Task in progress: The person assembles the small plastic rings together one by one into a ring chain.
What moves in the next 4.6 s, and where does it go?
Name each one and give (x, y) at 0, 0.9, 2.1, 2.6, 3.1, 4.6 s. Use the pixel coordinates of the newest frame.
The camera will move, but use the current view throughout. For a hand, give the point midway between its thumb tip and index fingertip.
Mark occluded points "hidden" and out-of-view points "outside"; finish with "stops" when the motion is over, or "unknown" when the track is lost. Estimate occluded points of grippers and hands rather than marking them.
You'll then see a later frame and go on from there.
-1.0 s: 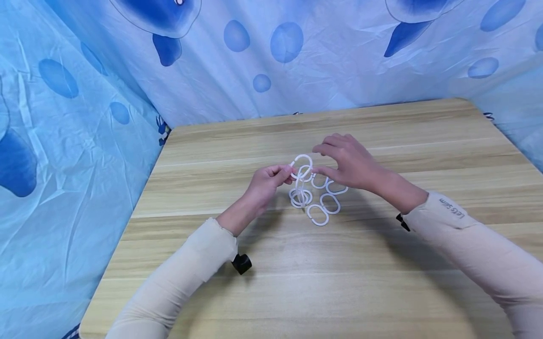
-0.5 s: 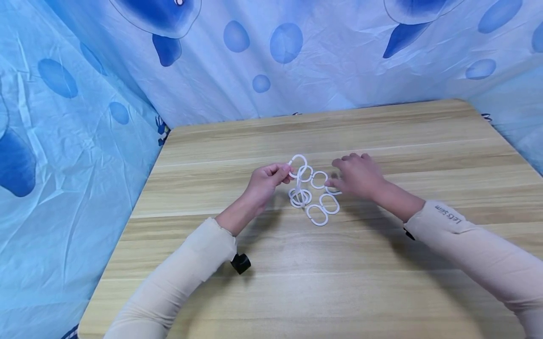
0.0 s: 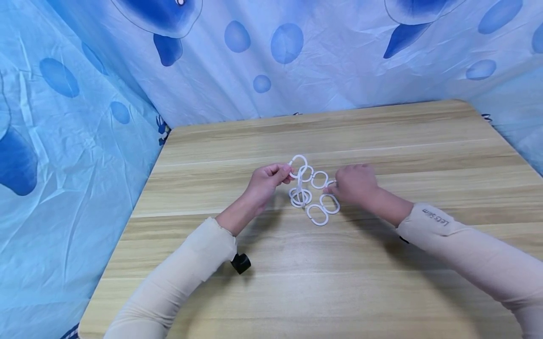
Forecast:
white plastic ring: (334, 187) (338, 187) (340, 187) (338, 170) (329, 161) (312, 174)
left hand: (287, 170) (288, 171) (288, 172) (290, 173) (293, 175) (295, 180)
right hand: (332, 191) (338, 191) (334, 188) (330, 171) (320, 163) (305, 177)

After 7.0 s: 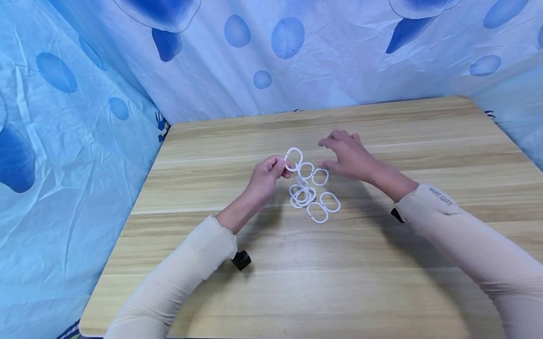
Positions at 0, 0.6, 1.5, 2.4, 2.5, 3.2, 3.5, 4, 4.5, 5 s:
white plastic ring: (294, 159) (291, 159) (294, 161) (300, 163) (300, 163) (303, 165) (304, 167) hidden hidden hidden
white plastic ring: (320, 177) (320, 177) (321, 177) (327, 150) (327, 149) (319, 147) (312, 154) (308, 159) (307, 164) (305, 160)
left hand: (284, 164) (281, 163) (283, 166) (287, 167) (288, 167) (291, 167) (291, 168) (292, 169) (296, 170) (291, 167)
right hand: (315, 156) (313, 175) (314, 176) (319, 150) (318, 148) (310, 148) (303, 155) (301, 160) (300, 164) (298, 159)

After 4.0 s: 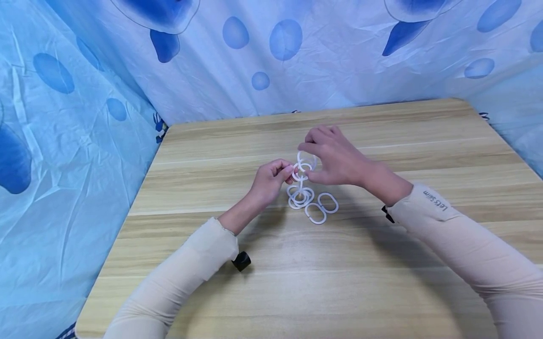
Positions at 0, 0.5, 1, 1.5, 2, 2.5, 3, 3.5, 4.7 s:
white plastic ring: (306, 160) (305, 165) (303, 160) (302, 160) (296, 157) stops
left hand: (290, 170) (294, 171) (289, 168) (292, 167) (286, 163) (283, 161) stops
right hand: (299, 161) (298, 165) (296, 160) (294, 160) (294, 156) (304, 147) (302, 157) (299, 171) (298, 175)

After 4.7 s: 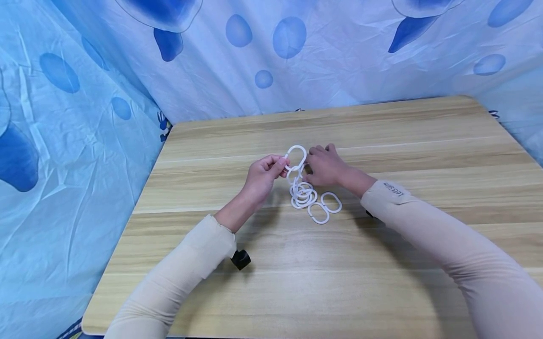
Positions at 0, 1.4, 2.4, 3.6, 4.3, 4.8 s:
white plastic ring: (308, 169) (311, 136) (298, 158) (298, 168) (297, 165) (296, 163)
left hand: (283, 161) (293, 163) (292, 165) (294, 164) (287, 165) (285, 164)
right hand: (302, 175) (307, 136) (294, 155) (292, 168) (317, 164) (323, 186)

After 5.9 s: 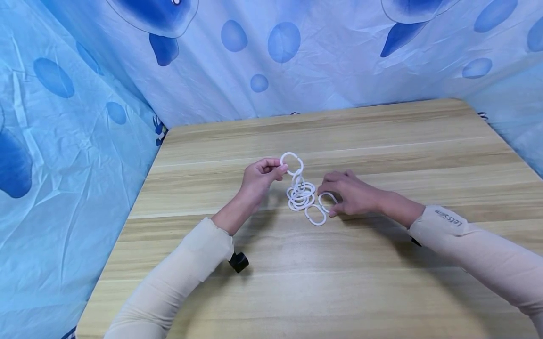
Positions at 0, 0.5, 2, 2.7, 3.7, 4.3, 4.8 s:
white plastic ring: (328, 202) (330, 200) (317, 163) (307, 170) (305, 175) (297, 167) (296, 167)
left hand: (281, 166) (280, 166) (285, 169) (288, 170) (292, 173) (286, 169) (285, 169)
right hand: (320, 207) (322, 205) (308, 163) (298, 172) (294, 177) (309, 166) (319, 180)

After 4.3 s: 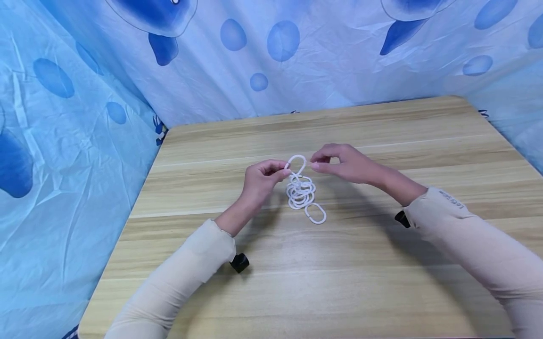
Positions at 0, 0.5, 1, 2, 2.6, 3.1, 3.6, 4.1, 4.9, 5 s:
white plastic ring: (316, 213) (316, 213) (316, 213) (316, 213) (317, 213) (320, 197) (327, 170) (319, 158) (306, 168) (307, 169)
left hand: (285, 168) (285, 168) (286, 168) (285, 169) (286, 169) (286, 170) (287, 170) (291, 172) (291, 176) (293, 177)
right hand: (308, 165) (319, 179) (316, 207) (311, 216) (310, 215) (314, 199) (323, 170) (315, 160) (302, 170) (302, 171)

